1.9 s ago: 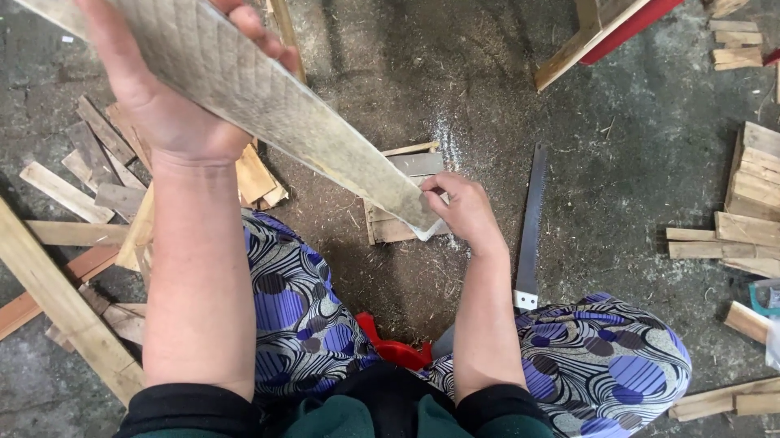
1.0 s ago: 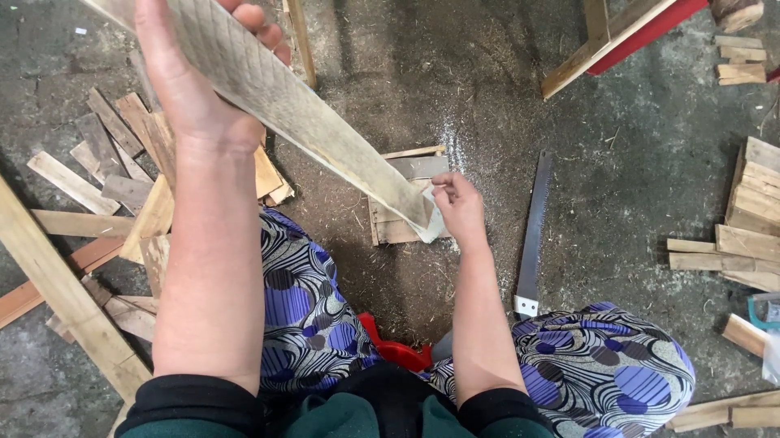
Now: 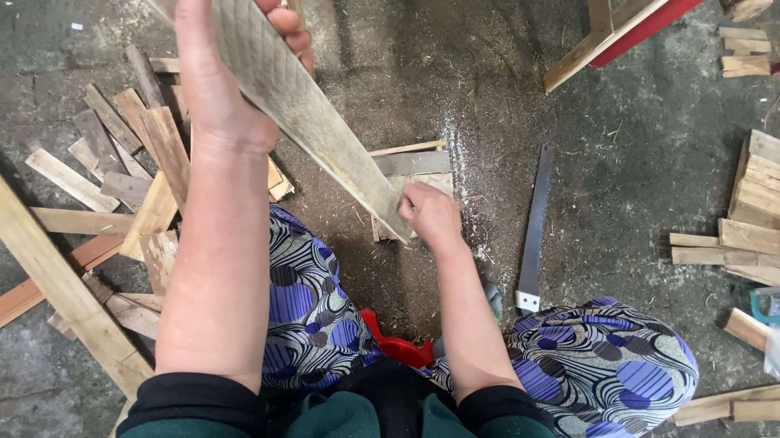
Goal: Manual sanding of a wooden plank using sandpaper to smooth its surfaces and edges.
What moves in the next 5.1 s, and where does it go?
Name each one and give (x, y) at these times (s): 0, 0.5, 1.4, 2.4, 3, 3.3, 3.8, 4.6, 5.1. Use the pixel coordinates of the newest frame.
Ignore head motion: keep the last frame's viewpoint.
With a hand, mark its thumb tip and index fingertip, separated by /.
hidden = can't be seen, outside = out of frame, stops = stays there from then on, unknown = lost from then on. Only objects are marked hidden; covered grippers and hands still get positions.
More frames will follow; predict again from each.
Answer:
long wooden plank: (299, 103) (309, 101) (336, 101) (389, 77) (404, 66) (325, 57) (278, 51) (310, 42) (307, 40)
maroon sandpaper sheet: (412, 217) (420, 213) (442, 202) (466, 159) (487, 159) (480, 152) (397, 170) (421, 180) (457, 171)
left hand: outside/(267, 2) (228, 0)/outside (295, 28)/(319, 18) (450, 140)/(424, 60) (463, 149)/(450, 65) (395, 81)/(366, 7) (341, 60)/(330, 6) (355, 66)/(372, 14) (349, 57)/(359, 10)
right hand: (415, 198)/(410, 210) (430, 196)/(427, 196) (447, 213)/(447, 198) (507, 168)/(492, 149) (487, 165)/(501, 148) (485, 167)/(493, 146) (404, 193)/(394, 161) (427, 194)/(428, 161) (491, 165)/(473, 147)

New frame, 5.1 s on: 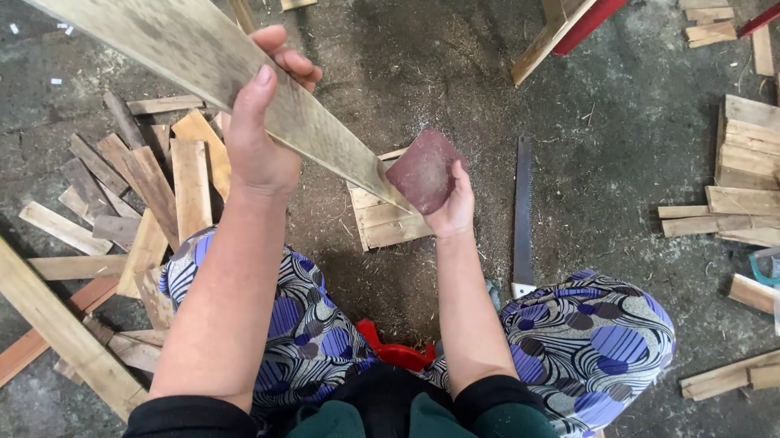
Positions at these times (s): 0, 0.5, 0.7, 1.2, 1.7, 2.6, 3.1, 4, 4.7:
long wooden plank: (232, 67) (239, 68) (238, 64) (243, 72) (253, 97) (233, 82) (239, 83) (249, 73) (233, 94)
maroon sandpaper sheet: (425, 172) (399, 146) (372, 167) (374, 175) (406, 202) (361, 160) (393, 186) (353, 153) (344, 168)
left hand: (273, 77)/(276, 35) (288, 88)/(300, 36) (290, 78)/(299, 30) (296, 80)/(293, 38) (232, 61)/(254, 35) (274, 78)/(281, 45) (280, 78)/(282, 49) (286, 86)/(289, 49) (172, 95)/(190, 18)
right hand: (455, 161)/(439, 147) (395, 157)/(397, 123) (364, 200)/(350, 162) (369, 178)/(375, 152) (407, 213)/(409, 189) (366, 173)/(359, 142) (399, 197)/(393, 172) (356, 183)/(337, 147) (356, 189)/(336, 162)

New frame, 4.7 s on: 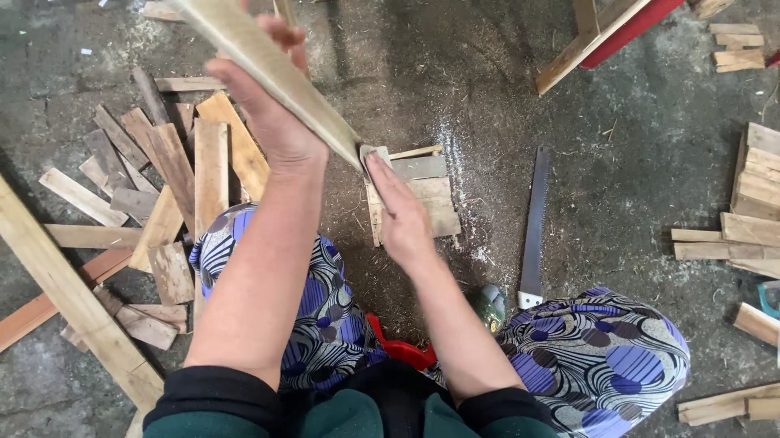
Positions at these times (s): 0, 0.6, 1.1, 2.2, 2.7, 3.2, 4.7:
long wooden plank: (280, 79) (283, 90) (305, 93) (293, 43) (304, 45) (322, 58) (318, 88)
maroon sandpaper sheet: (373, 163) (362, 155) (404, 191) (414, 208) (394, 164) (414, 199) (411, 200)
left hand: (225, 75)/outside (270, 64)/outside (286, 74)/(301, 5) (347, 64)/(345, 28) (356, 70)/(358, 42) (354, 79)/(369, 20) (326, 63)/(314, 22)
right hand: (382, 185)/(366, 156) (368, 182)/(353, 154) (407, 199)/(408, 166) (409, 221)/(418, 202) (401, 196)/(394, 154) (421, 207)/(426, 182) (412, 206)/(417, 185)

